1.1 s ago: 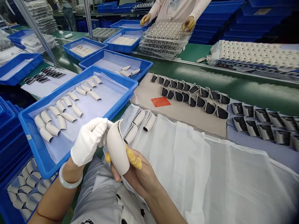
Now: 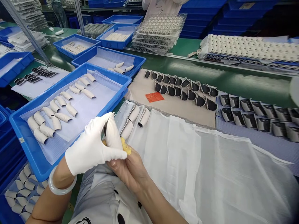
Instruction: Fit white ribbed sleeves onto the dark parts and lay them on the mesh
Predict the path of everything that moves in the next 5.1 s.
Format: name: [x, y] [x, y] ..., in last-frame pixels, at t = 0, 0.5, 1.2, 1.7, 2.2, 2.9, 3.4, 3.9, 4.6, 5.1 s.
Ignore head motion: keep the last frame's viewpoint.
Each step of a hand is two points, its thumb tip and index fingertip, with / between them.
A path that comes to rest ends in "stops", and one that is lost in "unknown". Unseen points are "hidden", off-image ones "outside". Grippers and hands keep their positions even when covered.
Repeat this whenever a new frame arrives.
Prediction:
white ribbed sleeve assembly: [114, 137] [112, 140] [113, 137] [114, 138] [119, 141] [128, 137] [142, 135] [140, 135] [136, 133] [135, 133]
left hand: [121, 147]/[114, 113] [108, 120]/[109, 117] [114, 125]/[108, 120] [111, 123]/[109, 122] [117, 120]/[113, 121] [125, 118]/[119, 124] [142, 122]/[141, 124] [140, 124]/[140, 123] [101, 135]/[105, 131] [66, 108]/[66, 109]
right hand: [116, 138]/[111, 145] [120, 137]/[108, 145] [119, 140]/[113, 136] [118, 142]/[114, 135] [123, 145]/[119, 139] [141, 143]/[140, 148] [140, 147]/[144, 147] [139, 147]/[134, 143] [136, 140]/[134, 140] [73, 113]/[75, 110]

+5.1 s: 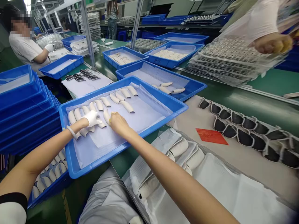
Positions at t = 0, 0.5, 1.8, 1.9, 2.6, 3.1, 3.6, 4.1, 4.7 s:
white ribbed half sleeve: [99, 122] [100, 135] [144, 171] [145, 172] [140, 182] [145, 182] [148, 171] [144, 184] [145, 186]
white ribbed half sleeve: [107, 117] [118, 122] [157, 191] [160, 192] [155, 189] [160, 188] [163, 178] [160, 192] [163, 198]
left hand: [103, 113]/[101, 113] [94, 127]/[95, 131] [144, 156]/[145, 147] [142, 154]/[145, 145] [149, 162]/[147, 164] [152, 158]/[152, 156] [153, 196]/[150, 144] [156, 162]/[154, 158] [156, 155]/[157, 158]
right hand: [108, 120]/[110, 118] [117, 129]/[115, 127] [161, 204]/[149, 174] [165, 202]/[151, 182] [146, 200]/[143, 167] [152, 197]/[141, 178] [166, 195]/[145, 177] [157, 199]/[143, 175] outside/[141, 173]

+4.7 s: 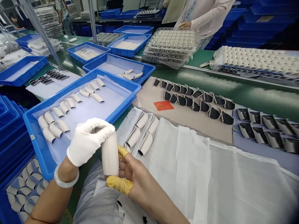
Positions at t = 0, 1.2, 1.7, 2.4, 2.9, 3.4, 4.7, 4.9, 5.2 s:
white ribbed half sleeve: [107, 154] [104, 155] [108, 153] [111, 151] [107, 151] [111, 154] [120, 155] stops
white ribbed half sleeve: [113, 154] [113, 154] [111, 152] [119, 148] [116, 148] [117, 152] [123, 155] stops
right hand: [103, 186]/[105, 146] [100, 186]/[113, 167] [104, 169]/[114, 171] [127, 148]/[118, 147] [118, 158]/[113, 142] [114, 158]/[110, 141] [130, 151]/[115, 158] [125, 152]/[113, 154] [120, 158]/[115, 151]

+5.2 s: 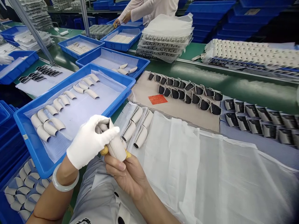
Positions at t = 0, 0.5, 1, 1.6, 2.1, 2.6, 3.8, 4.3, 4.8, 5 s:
white ribbed half sleeve: [115, 146] [115, 140] [115, 138] [111, 148] [119, 143] [146, 147] hidden hidden [131, 156] [131, 156]
white ribbed half sleeve: [118, 146] [117, 139] [117, 137] [116, 145] [123, 140] [149, 146] hidden hidden [133, 158] [133, 158]
white mesh cloth: [195, 172] [195, 172] [195, 172] [195, 172] [195, 172] [195, 172] [199, 179] [193, 168] [155, 132] [155, 132]
left hand: [118, 128]/[110, 122] [112, 125]/[112, 120] [110, 125]/[109, 121] [111, 121]/[108, 123] [120, 123]/[112, 130] [141, 129]/[140, 130] [155, 170]/[146, 170] [147, 175]/[142, 173] [53, 121]/[51, 121] [56, 126]/[51, 123]
right hand: [115, 152]/[110, 145] [123, 140]/[110, 145] [122, 142]/[112, 143] [117, 149]/[114, 139] [135, 145]/[134, 151] [147, 159]/[154, 160] [166, 140]/[161, 143] [160, 127]/[158, 130] [97, 116]/[96, 116] [66, 122]/[66, 120]

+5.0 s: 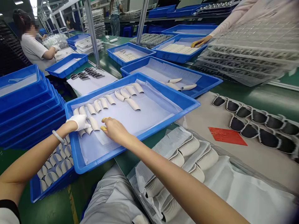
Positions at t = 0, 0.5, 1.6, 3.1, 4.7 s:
white ribbed half sleeve: [87, 127] [83, 126] [139, 183] [147, 186] [146, 189]
white ribbed half sleeve: [94, 123] [95, 122] [150, 187] [162, 195] [159, 196]
left hand: [91, 125]/[87, 120] [82, 114]/[81, 115] [135, 151]/[137, 157] [154, 156]/[153, 156] [156, 152]/[155, 161]
right hand: [103, 126]/[103, 123] [95, 126]/[98, 122] [152, 213]/[137, 183] outside/[142, 178] outside/[161, 217]

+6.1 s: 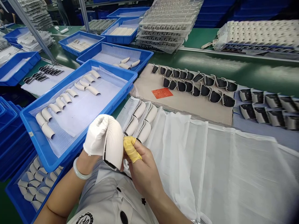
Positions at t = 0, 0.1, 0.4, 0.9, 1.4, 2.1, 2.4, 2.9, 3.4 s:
white ribbed half sleeve: [107, 146] [107, 145] [108, 145] [113, 143] [114, 144] [118, 146] [116, 141] [114, 134] [117, 142]
white ribbed half sleeve: [114, 143] [115, 143] [115, 141] [116, 142] [117, 144] [121, 146] [119, 142] [116, 134] [120, 142]
right hand: [123, 139]/[119, 152] [124, 139]/[117, 146] [123, 143]/[117, 131] [124, 150]/[110, 141] [127, 146]/[110, 150] [122, 142]/[110, 146] [118, 143]/[113, 144] [119, 137]/[111, 139] [118, 147]/[110, 140]

